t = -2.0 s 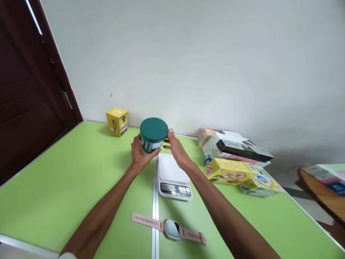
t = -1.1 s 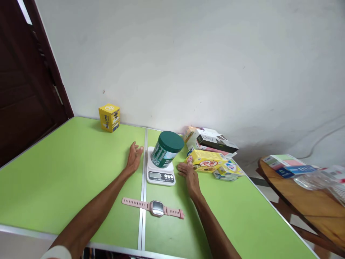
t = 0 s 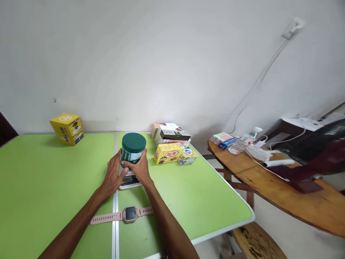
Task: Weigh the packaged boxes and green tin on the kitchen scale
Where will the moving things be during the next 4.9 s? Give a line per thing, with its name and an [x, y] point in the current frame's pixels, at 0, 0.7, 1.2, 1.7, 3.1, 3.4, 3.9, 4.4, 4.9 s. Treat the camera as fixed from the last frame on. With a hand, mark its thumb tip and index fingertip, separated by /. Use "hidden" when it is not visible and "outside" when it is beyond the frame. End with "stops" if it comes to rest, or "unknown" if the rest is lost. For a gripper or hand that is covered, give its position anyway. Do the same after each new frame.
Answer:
green round tin: [133, 149] [198, 171] [205, 163] [202, 163] stops
yellow cube box: [68, 129] [68, 129] [68, 129] [68, 129] [69, 164] [117, 148] [133, 151] stops
left hand: [126, 168]/[121, 150] [197, 189]/[186, 165] [204, 187]/[189, 166] [95, 152]/[76, 147] [75, 180]/[62, 167] [117, 167]/[107, 149] [131, 170]/[121, 149] [110, 162]/[104, 156] [130, 164]/[120, 149]
right hand: [122, 161]/[140, 144] [184, 178]/[197, 170] [191, 166]/[206, 163] [168, 174]/[180, 162] [83, 182]/[85, 163] [125, 168]/[124, 156] [145, 168]/[144, 158] [150, 169]/[148, 161] [142, 167]/[143, 154]

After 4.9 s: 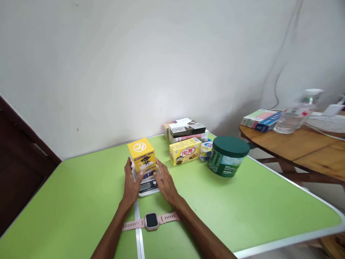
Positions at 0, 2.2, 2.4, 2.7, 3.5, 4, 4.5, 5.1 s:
green round tin: [227, 156] [247, 177] [257, 198] [214, 188] [142, 158] [142, 160] [141, 158] [98, 153]
yellow cube box: [142, 158] [200, 159] stops
left hand: [141, 171]/[131, 159] [258, 212]/[222, 173] unknown
right hand: [155, 173]/[153, 159] [274, 166]/[243, 162] [295, 203]/[260, 182] [233, 198]/[212, 180] [150, 156]/[144, 156] [168, 166]/[164, 165] [150, 170]/[148, 162] [136, 174]/[135, 165]

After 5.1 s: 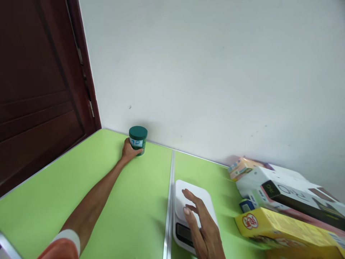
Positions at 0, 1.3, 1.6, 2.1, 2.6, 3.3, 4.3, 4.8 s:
yellow cube box: [307, 253] outside outside [222, 203] [208, 198] hidden [164, 147] [156, 139]
left hand: [142, 149]/[133, 141] outside/[312, 243] outside [236, 244]/[215, 190] [205, 221]/[192, 177] [161, 184]/[154, 178] [146, 145]/[136, 135] [142, 147]/[132, 135]
right hand: [186, 211]/[185, 192] outside outside outside/[259, 216] [266, 240]/[227, 205] unknown

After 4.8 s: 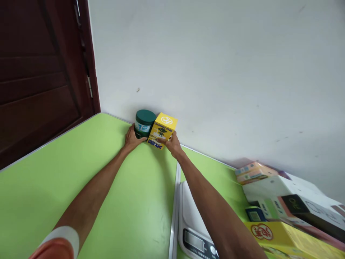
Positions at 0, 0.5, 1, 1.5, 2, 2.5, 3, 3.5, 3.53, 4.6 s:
green round tin: [144, 124] [137, 121] [145, 119] stops
yellow snack box with red lettering: [291, 242] [291, 242] [291, 242] [317, 258] [329, 257] [229, 219] [224, 216] [224, 216] [225, 215] [127, 130]
left hand: [145, 138]/[135, 123] [141, 137]/[127, 123] [154, 151]/[143, 137] outside/[281, 222] outside/[302, 236] [231, 235]/[210, 193] [170, 190]/[163, 182] [202, 225]/[185, 184] [205, 229]/[189, 186] [121, 135]/[118, 128]
right hand: [155, 139]/[166, 131] [157, 148]/[169, 134] outside outside outside outside/[251, 235] [260, 255]/[239, 226] outside/[254, 230] outside/[254, 229] [130, 145]/[139, 135]

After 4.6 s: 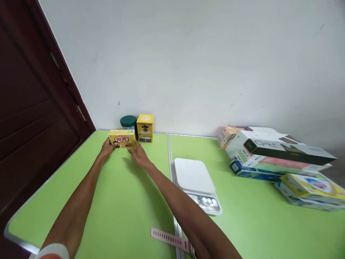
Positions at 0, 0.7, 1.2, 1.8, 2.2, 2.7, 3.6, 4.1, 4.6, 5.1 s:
stacked pair of small soap boxes: [313, 191] [313, 191] [313, 191] [311, 191] [296, 212] [308, 225] [208, 171] [200, 172] stops
left hand: [118, 144]/[115, 139] [135, 147]/[125, 137] [293, 206]/[278, 179] [315, 212]/[301, 183] [289, 229]/[282, 208] [292, 238]/[284, 211] [205, 186]/[199, 169] [191, 184]/[186, 161] [165, 174]/[158, 166] [176, 179]/[165, 164]
right hand: [127, 148]/[133, 139] [225, 175]/[214, 167] outside outside/[334, 191] [337, 225]/[321, 201] outside/[336, 226] [221, 188]/[220, 172] [214, 186]/[214, 162] [236, 189]/[232, 184] [225, 189]/[225, 168]

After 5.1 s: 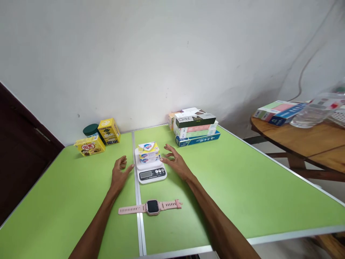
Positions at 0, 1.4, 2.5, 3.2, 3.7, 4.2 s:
stacked pair of small soap boxes: [149, 153] [117, 146] [110, 144] stops
left hand: [133, 163]/[126, 156] [113, 157]/[110, 150] [111, 159]/[108, 154] [182, 122]/[172, 122] [184, 116]/[181, 123] [189, 122]/[178, 118]
right hand: [161, 157]/[165, 144] [121, 151]/[122, 145] [167, 149]/[167, 147] [223, 128]/[219, 125] [224, 130]/[219, 131] [219, 127]/[218, 121]

